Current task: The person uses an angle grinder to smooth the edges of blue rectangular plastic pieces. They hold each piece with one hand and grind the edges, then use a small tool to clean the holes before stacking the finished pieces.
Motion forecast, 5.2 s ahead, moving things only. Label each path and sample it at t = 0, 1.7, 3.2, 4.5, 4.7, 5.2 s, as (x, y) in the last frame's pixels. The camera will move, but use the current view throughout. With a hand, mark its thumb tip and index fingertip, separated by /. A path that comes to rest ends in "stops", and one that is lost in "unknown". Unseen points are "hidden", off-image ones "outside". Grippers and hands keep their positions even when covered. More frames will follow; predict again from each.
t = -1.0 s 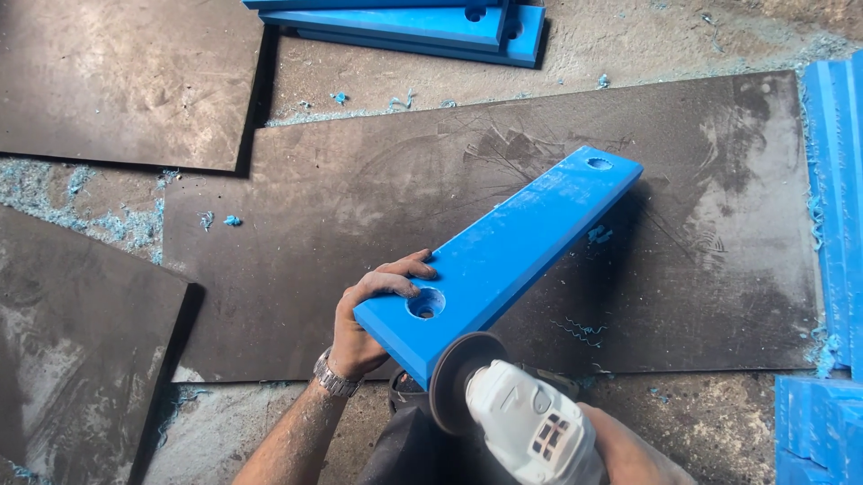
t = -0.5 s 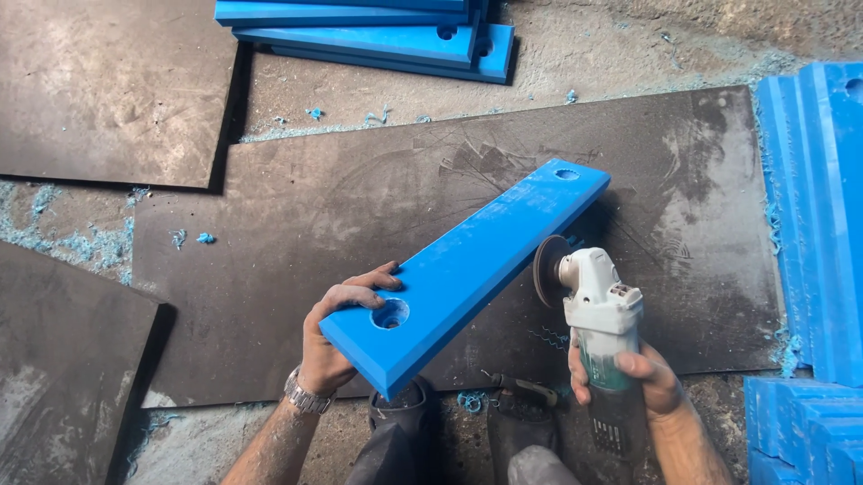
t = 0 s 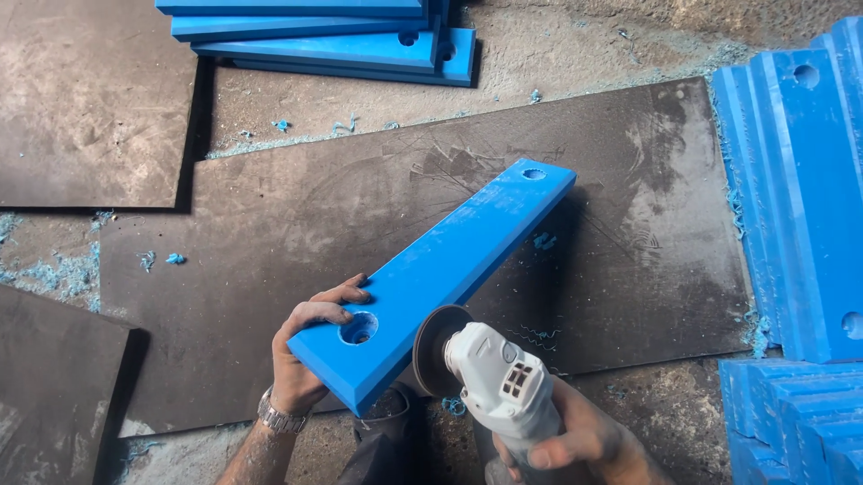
blue plastic plank with two holes: (438, 275) (423, 270) (508, 283) stops
white angle grinder: (510, 397) (679, 372) (736, 323) (635, 323) (704, 327) (733, 323)
left hand: (362, 368)/(344, 318) (532, 270)/(544, 239) (456, 302)/(455, 278) stops
right hand: (546, 454)/(484, 399) (656, 412)/(656, 384) (709, 335)/(726, 315) (622, 351)/(641, 327) (673, 339)/(684, 322) (707, 327)/(717, 311)

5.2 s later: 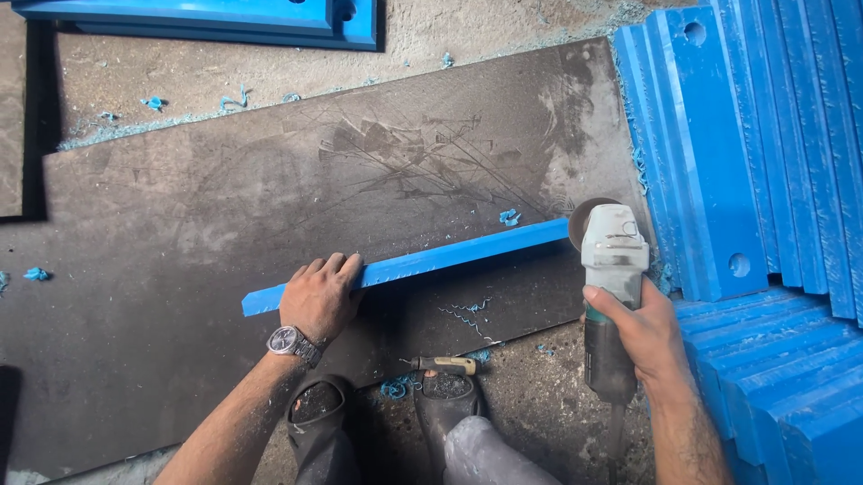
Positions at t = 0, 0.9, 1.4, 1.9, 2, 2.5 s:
blue plastic plank with two holes: (410, 264) (413, 271) (443, 258) stops
white angle grinder: (612, 286) (542, 303) (477, 316) (411, 330) (416, 324) (399, 329)
left hand: (355, 291)/(353, 266) (283, 321)/(288, 289) (307, 310)/(314, 281) (311, 312)/(317, 281) (307, 311)/(310, 281) (310, 316)/(309, 285)
right hand: (591, 293)/(600, 274) (520, 323)/(528, 306) (464, 336)/(473, 311) (407, 355)/(426, 321) (406, 351)/(424, 319) (393, 359)/(408, 326)

